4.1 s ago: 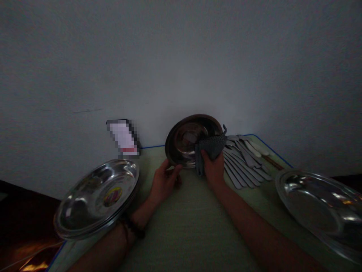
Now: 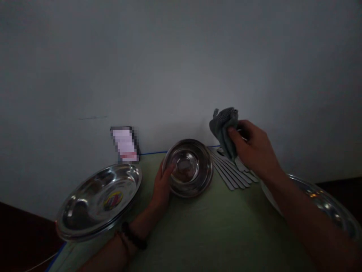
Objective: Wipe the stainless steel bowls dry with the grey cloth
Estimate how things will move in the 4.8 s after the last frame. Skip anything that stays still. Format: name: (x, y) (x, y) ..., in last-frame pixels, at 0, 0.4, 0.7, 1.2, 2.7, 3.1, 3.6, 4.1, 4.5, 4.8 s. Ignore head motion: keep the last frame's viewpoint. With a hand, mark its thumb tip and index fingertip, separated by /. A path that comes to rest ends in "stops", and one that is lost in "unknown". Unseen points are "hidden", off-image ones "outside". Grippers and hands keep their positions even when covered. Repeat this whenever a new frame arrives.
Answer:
stainless steel bowl: (187, 168) (183, 170) (178, 154) (172, 146) (180, 166) (175, 126) (178, 144) (184, 140) (184, 124) (180, 136)
grey cloth: (224, 128) (185, 139) (194, 132) (196, 139) (197, 145) (198, 132) (205, 135) (204, 122) (207, 126) (206, 130)
left hand: (171, 164)/(173, 160) (173, 160)/(171, 147) (161, 138)/(161, 133) (157, 135)/(155, 134) (174, 140)/(178, 138) (157, 125)/(153, 118) (164, 137)/(166, 122) (168, 126)/(164, 115) (166, 132)/(155, 123) (166, 133)/(165, 127)
right hand: (223, 131)/(220, 130) (187, 143)/(185, 138) (190, 135)/(200, 134) (195, 134)/(201, 136) (194, 147)/(193, 144) (197, 130)/(198, 132) (200, 134)/(195, 132) (202, 122)/(211, 127) (200, 129)/(198, 127) (201, 133)/(197, 130)

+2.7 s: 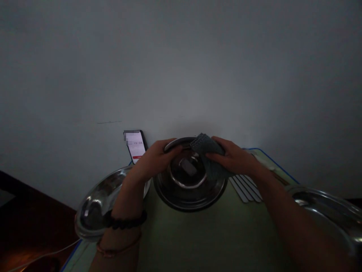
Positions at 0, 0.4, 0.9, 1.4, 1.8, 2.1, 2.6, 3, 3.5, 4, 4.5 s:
stainless steel bowl: (190, 174) (186, 132) (189, 151) (195, 148) (195, 130) (191, 143) (185, 138) (187, 144) (186, 168) (176, 136) (190, 144)
grey cloth: (209, 153) (210, 139) (218, 142) (217, 128) (220, 132) (219, 136) (214, 129) (209, 142) (207, 150) (199, 145) (214, 140)
left hand: (185, 148)/(189, 145) (168, 131)/(164, 124) (174, 145)/(177, 129) (179, 133)/(175, 122) (177, 139)/(166, 129) (177, 140)/(175, 134) (165, 132)/(154, 117) (177, 144)/(169, 132) (173, 149)/(172, 141) (160, 138)/(149, 122) (172, 137)/(175, 128)
right hand: (206, 154)/(204, 151) (209, 136)/(210, 137) (212, 141)/(207, 138) (215, 129)/(224, 134) (212, 135)/(210, 132) (214, 140)/(209, 136) (212, 132)/(215, 137) (207, 144)/(207, 142) (210, 142)/(210, 148) (201, 144)/(198, 148) (214, 143)/(213, 139)

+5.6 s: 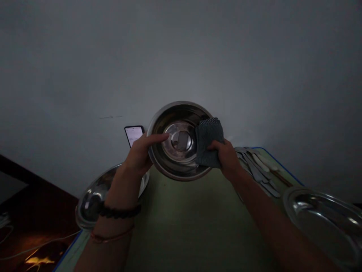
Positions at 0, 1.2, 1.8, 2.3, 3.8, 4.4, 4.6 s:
stainless steel bowl: (182, 141) (183, 141) (185, 122) (185, 158) (180, 159) (183, 163) (187, 141)
grey cloth: (209, 141) (212, 132) (206, 135) (225, 126) (198, 130) (190, 140) (210, 130)
right hand: (210, 143)/(210, 142) (212, 133)/(210, 133) (203, 137)/(198, 139) (225, 123)/(220, 126) (206, 136)/(199, 129) (193, 146)/(187, 134) (214, 133)/(210, 121)

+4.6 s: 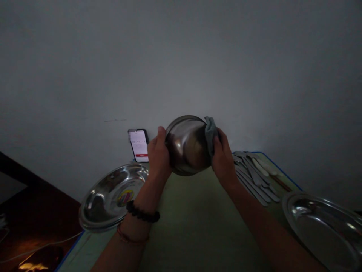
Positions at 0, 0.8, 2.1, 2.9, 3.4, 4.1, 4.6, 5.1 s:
stainless steel bowl: (188, 145) (191, 149) (188, 152) (188, 148) (188, 145) (186, 140) (190, 166) (187, 147)
grey cloth: (210, 135) (191, 139) (210, 134) (194, 141) (214, 138) (208, 144) (191, 146) (188, 146)
left hand: (162, 127)/(167, 142) (178, 131)/(191, 135) (179, 127)/(184, 141) unknown
right hand: (215, 137)/(211, 127) (193, 156)/(185, 137) (210, 138)/(205, 130) (189, 157)/(186, 142) (217, 140)/(211, 133) (208, 146)/(212, 132) (193, 151)/(193, 137) (184, 164)/(178, 148)

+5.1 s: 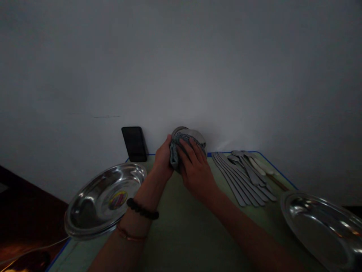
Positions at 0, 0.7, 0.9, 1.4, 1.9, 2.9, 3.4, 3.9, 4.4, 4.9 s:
stainless steel bowl: (184, 147) (195, 154) (191, 157) (192, 171) (193, 166) (195, 154) (182, 166) (185, 149) (194, 158) (182, 136)
grey cloth: (187, 145) (206, 154) (210, 155) (211, 157) (214, 155) (220, 149) (190, 144) (211, 143) (202, 133) (219, 133)
left hand: (171, 137)/(179, 139) (203, 158)/(201, 173) (212, 178)/(212, 182) (161, 148)/(154, 143) (159, 147)/(155, 142) (207, 181)/(206, 174) (183, 130)/(184, 153) (156, 124)/(175, 129) (181, 126)/(192, 139) (147, 120)/(168, 119)
right hand: (181, 164)/(175, 147) (207, 139)/(194, 146) (202, 152)/(202, 148) (205, 157)/(203, 153) unknown

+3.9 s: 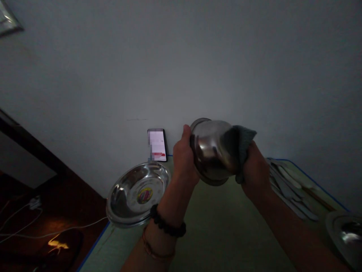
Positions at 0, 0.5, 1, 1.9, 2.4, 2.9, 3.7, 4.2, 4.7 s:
stainless steel bowl: (213, 151) (219, 161) (207, 138) (209, 145) (223, 154) (232, 157) (240, 182) (252, 204) outside
grey cloth: (241, 147) (237, 136) (254, 137) (250, 144) (229, 190) stops
stack of small steel bowls: (349, 240) (349, 240) (349, 240) (349, 240) (349, 240) (349, 240) outside (296, 200) (342, 264)
left hand: (186, 126)/(202, 131) (212, 128)/(221, 142) (178, 122)/(197, 121) (189, 138)/(200, 131) (240, 174)/(229, 176) (221, 153)/(222, 146) (240, 169)/(244, 171) (254, 166)/(265, 173) unknown
right hand: (247, 142)/(235, 136) (225, 154)/(216, 134) (250, 144)/(243, 125) (251, 139)/(241, 138) (277, 137)/(242, 144) (280, 155)/(269, 147) outside (342, 183)/(327, 182) outside/(350, 216)

